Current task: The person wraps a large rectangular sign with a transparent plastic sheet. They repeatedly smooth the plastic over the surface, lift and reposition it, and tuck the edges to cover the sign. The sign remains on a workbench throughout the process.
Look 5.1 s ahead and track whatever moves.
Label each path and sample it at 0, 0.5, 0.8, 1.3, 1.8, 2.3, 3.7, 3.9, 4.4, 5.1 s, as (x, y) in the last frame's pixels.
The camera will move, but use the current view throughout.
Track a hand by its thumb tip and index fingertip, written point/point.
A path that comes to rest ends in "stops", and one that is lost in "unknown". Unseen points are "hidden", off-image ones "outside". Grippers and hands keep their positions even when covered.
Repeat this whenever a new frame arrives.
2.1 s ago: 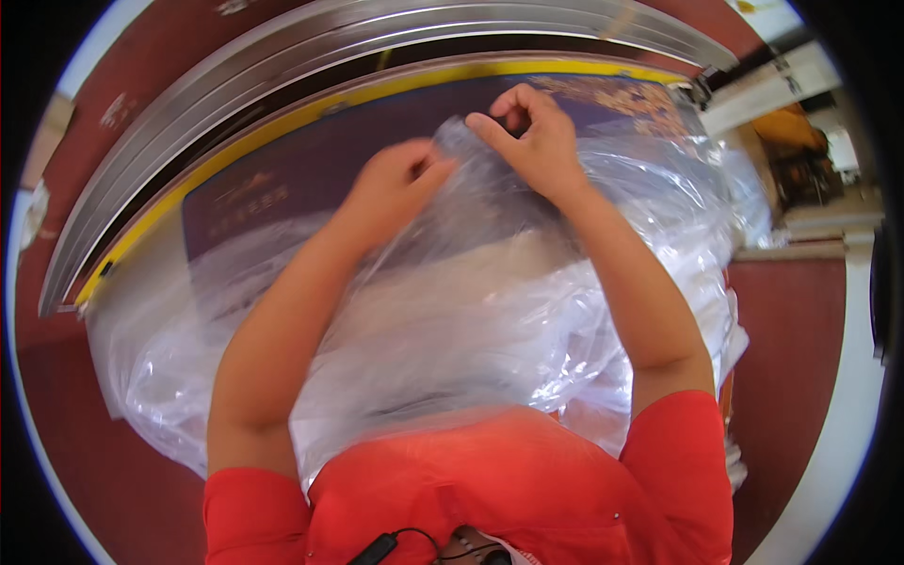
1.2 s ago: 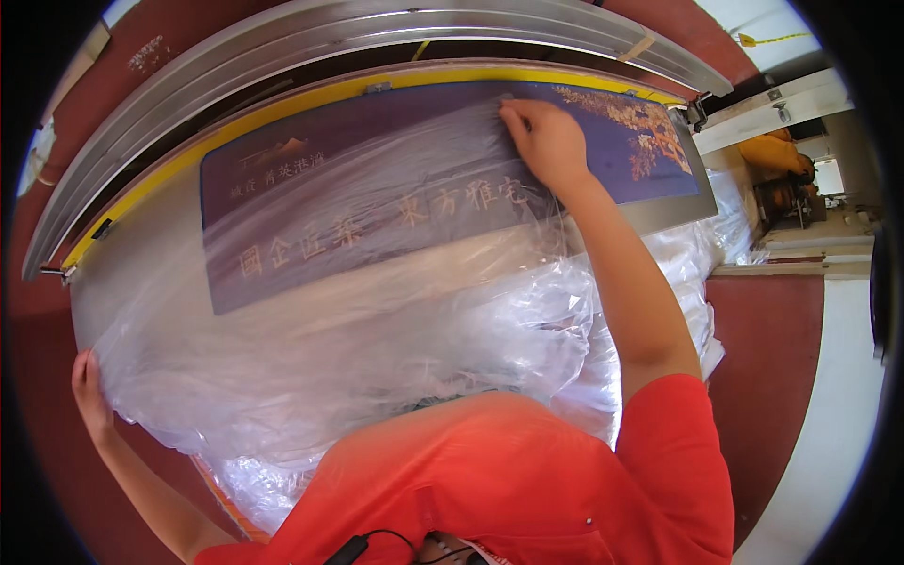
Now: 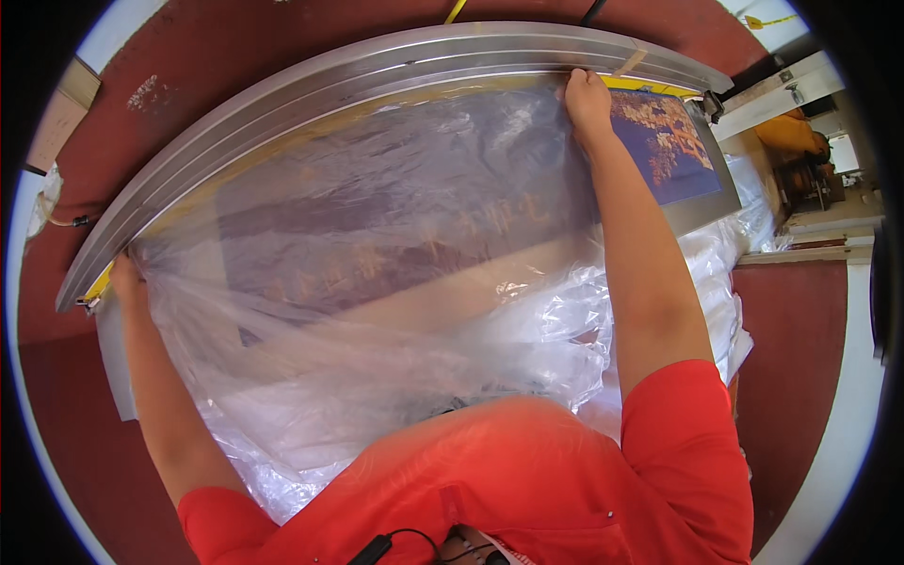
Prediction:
large clear plastic cover: (374, 268) (317, 300) (313, 323) (348, 305) (259, 450) (290, 490) stops
large clear plastic sheet: hidden hidden hidden (673, 299) (673, 299) (677, 309) (582, 357) (574, 361) (558, 275) (343, 289)
left hand: (131, 256)/(124, 257) (263, 498)/(267, 496) (327, 420)/(325, 415) (302, 445)/(299, 443) (306, 505)/(303, 507) (445, 408)/(445, 377) (542, 411)/(529, 397) (494, 446)/(479, 434) (164, 356)/(151, 321) (112, 384)/(107, 380)
right hand: (577, 73)/(569, 81) (540, 63)/(538, 80) (644, 61)/(634, 72) (636, 325)/(638, 330) (647, 316)/(667, 323) (599, 336)/(596, 329) (616, 376)/(619, 359) (661, 331)/(664, 323) (685, 165)/(690, 140) (639, 143)/(655, 122)

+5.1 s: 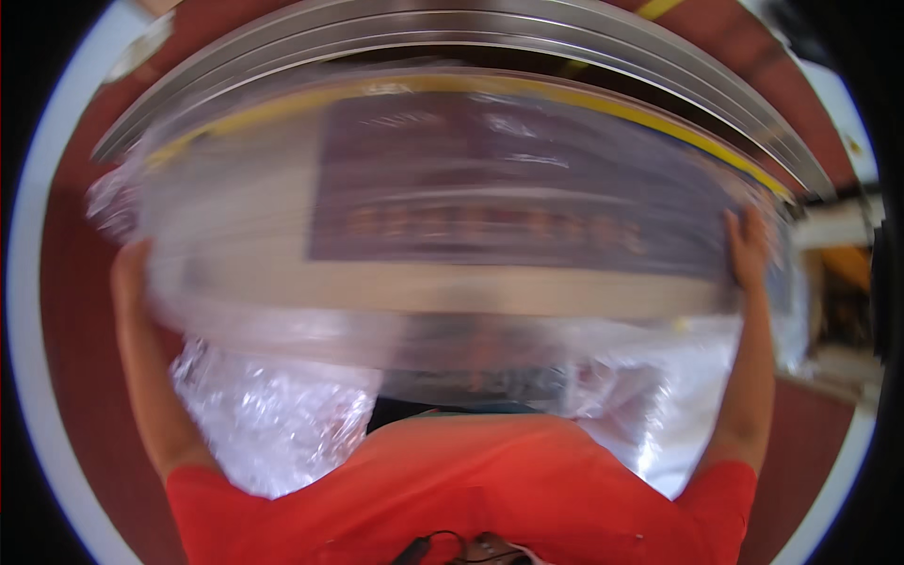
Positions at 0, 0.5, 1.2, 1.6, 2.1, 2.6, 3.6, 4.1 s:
large clear plastic sheet: (438, 240) (411, 280) (438, 279) (486, 264) (506, 259) (455, 236) (470, 321) (470, 321)
clear plastic sheet: hidden hidden hidden hidden (668, 513) (668, 513) (334, 264) (357, 295)
left hand: (140, 250)/(137, 245) (225, 195)/(197, 171) (214, 199)/(193, 185) (302, 188)/(284, 134) (294, 186)/(300, 148) (263, 126)/(265, 102) (36, 300)/(44, 272) (169, 269)/(157, 260)
right hand: (730, 219)/(748, 205) (752, 235)/(765, 217) (770, 267)/(780, 255) (773, 258)/(779, 241) (652, 501)/(663, 504) (634, 497)/(636, 497) (666, 197)/(677, 214) (590, 183)/(612, 194)

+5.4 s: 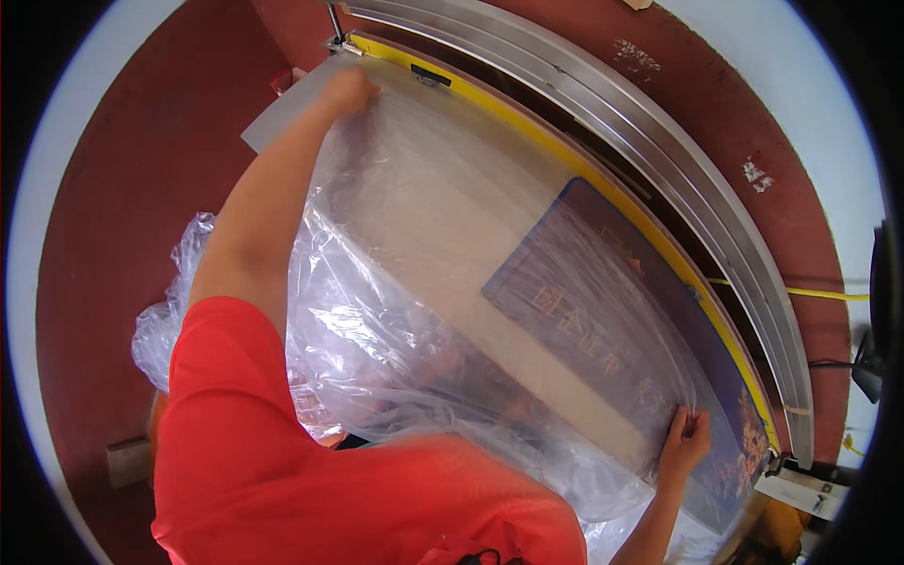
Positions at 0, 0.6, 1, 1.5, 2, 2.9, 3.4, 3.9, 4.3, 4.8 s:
large clear plastic sheet: (487, 297) (511, 361) (602, 430) (571, 431) (594, 419) (612, 382) (607, 368) (638, 409) (621, 426) (560, 448)
clear plastic sheet: (473, 290) (517, 363) (582, 403) (544, 413) (570, 390) (593, 364) (590, 348) (604, 381) (591, 401) (536, 426)
left hand: (381, 93)/(367, 91) (326, 90)/(318, 85) (296, 79)/(292, 75) (282, 86)/(281, 78) (235, 67)/(242, 64) (346, 35)/(350, 41) (346, 34)/(352, 37) (470, 79)/(473, 75) (732, 388)/(720, 380) (202, 117)/(196, 121)
right hand: (687, 410)/(688, 423) (641, 558)/(639, 549) (723, 546)/(744, 540) (705, 467)/(715, 460) (750, 468)/(745, 463) (771, 415)/(764, 414) (764, 395)/(759, 402) (745, 398)/(734, 398) (737, 403)/(726, 404) (691, 448)/(691, 437)

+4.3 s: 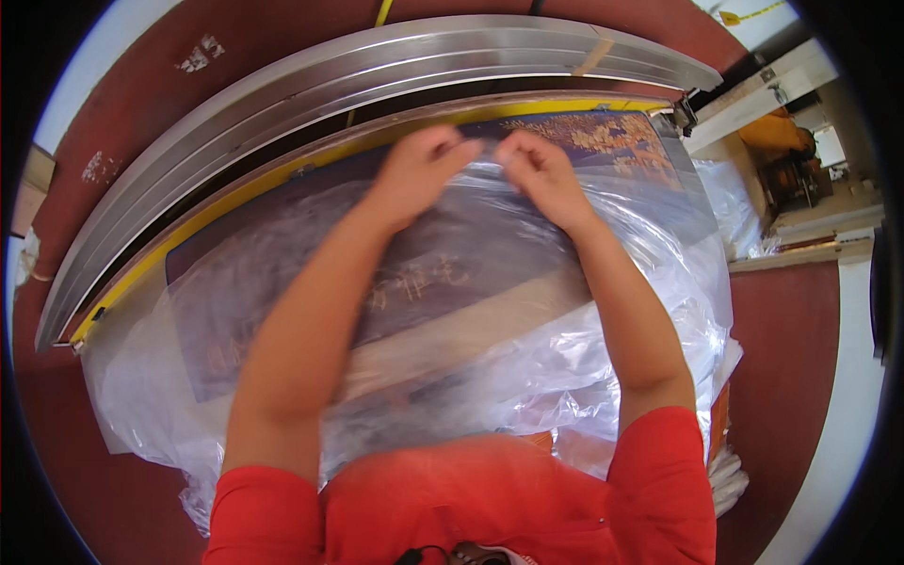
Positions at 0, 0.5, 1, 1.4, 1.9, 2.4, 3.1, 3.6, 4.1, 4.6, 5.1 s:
large clear plastic sheet: (431, 318) (433, 375) (388, 341) (296, 384) (293, 377) (277, 400) (408, 322) (406, 340) (396, 339) (377, 290) (371, 302)
clear plastic sheet: (431, 304) (427, 368) (381, 335) (293, 379) (286, 377) (266, 399) (400, 310) (400, 326) (382, 325) (372, 276) (365, 289)
left hand: (476, 155)/(456, 168) (92, 454)/(94, 459) (95, 342)/(93, 343) (100, 372)/(95, 373) (103, 347)/(101, 349) (101, 344)/(100, 344) (96, 359)/(94, 361) (98, 377)/(96, 375) (66, 391)/(71, 388) (93, 289)/(95, 303) (86, 310)/(92, 316)
right hand: (500, 158)/(501, 169) (524, 249)/(510, 240) (643, 178)/(657, 153) (622, 190)/(628, 160) (235, 506)/(185, 470) (429, 316)/(426, 315) (642, 189)/(653, 164) (574, 210)/(589, 170) (608, 150)/(606, 152) (607, 100)/(615, 116) (620, 102)/(618, 107)

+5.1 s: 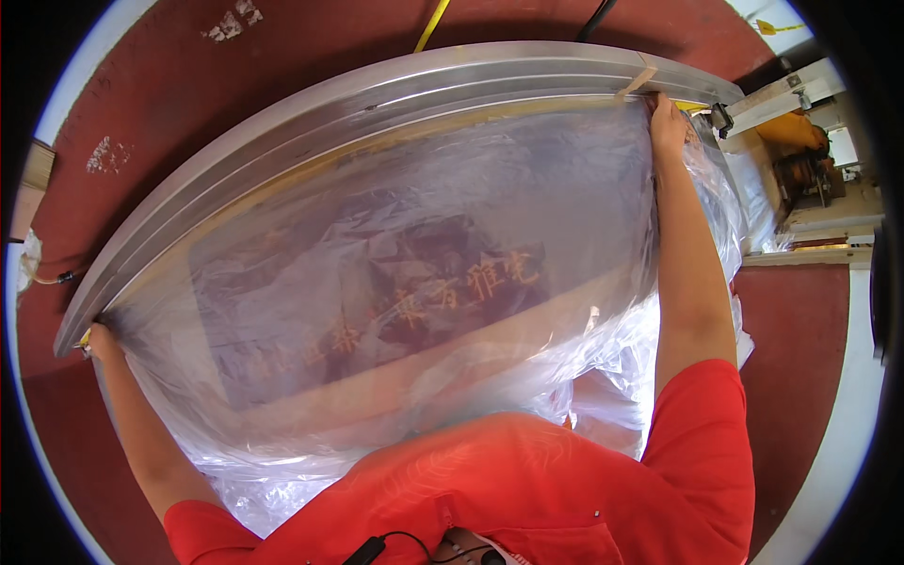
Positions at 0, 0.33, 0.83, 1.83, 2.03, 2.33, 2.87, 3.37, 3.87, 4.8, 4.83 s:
large clear plastic sheet: (410, 297) (404, 297) (440, 316) (485, 368) (496, 327) (453, 346) (320, 413) (323, 406) (430, 373) (423, 352) (421, 351)
clear plastic sheet: (403, 282) (396, 283) (432, 302) (478, 360) (496, 305) (445, 341) (315, 408) (313, 421) (428, 366) (408, 346) (407, 345)
left hand: (95, 318)/(102, 323) (87, 317)/(94, 314) (136, 291)/(136, 281) (103, 423)/(100, 422) (105, 330)/(105, 330) (111, 350)/(109, 350) (120, 340)/(118, 340) (121, 341)/(120, 338) (115, 340)/(110, 339) (118, 359)/(117, 362) (119, 367)/(119, 370)
right hand: (659, 93)/(654, 96) (643, 94)/(642, 101) (568, 133)/(563, 140) (723, 221)/(714, 210) (829, 172)/(837, 157) (714, 211)/(727, 195) (453, 145)/(447, 136) (309, 510)/(320, 518) (740, 250)/(731, 227) (563, 245)/(600, 184) (563, 262)/(600, 201)

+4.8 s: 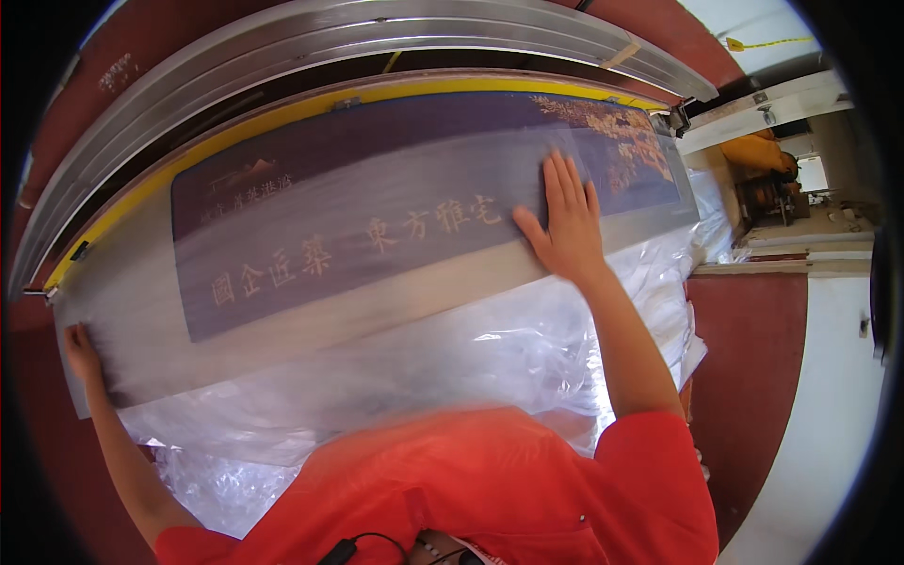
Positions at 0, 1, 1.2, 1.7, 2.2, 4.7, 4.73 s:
large clear plastic sheet: (381, 304) (363, 259) (364, 253) (358, 259) (361, 265) (394, 295) (389, 297)
clear plastic sheet: (367, 297) (356, 245) (358, 239) (352, 245) (355, 251) (386, 289) (381, 292)
left hand: (77, 324)/(77, 328) (64, 260)/(60, 269) (73, 240)/(74, 248) (63, 264)/(71, 263) (44, 286)/(55, 279) (75, 315)/(67, 309) (79, 309)/(71, 304)
right hand: (521, 216)/(557, 166) (592, 84)/(598, 95) (584, 80)/(593, 95) (602, 86)/(598, 93) (482, 94)/(487, 81) (671, 211)/(685, 197) (673, 210)/(686, 197)

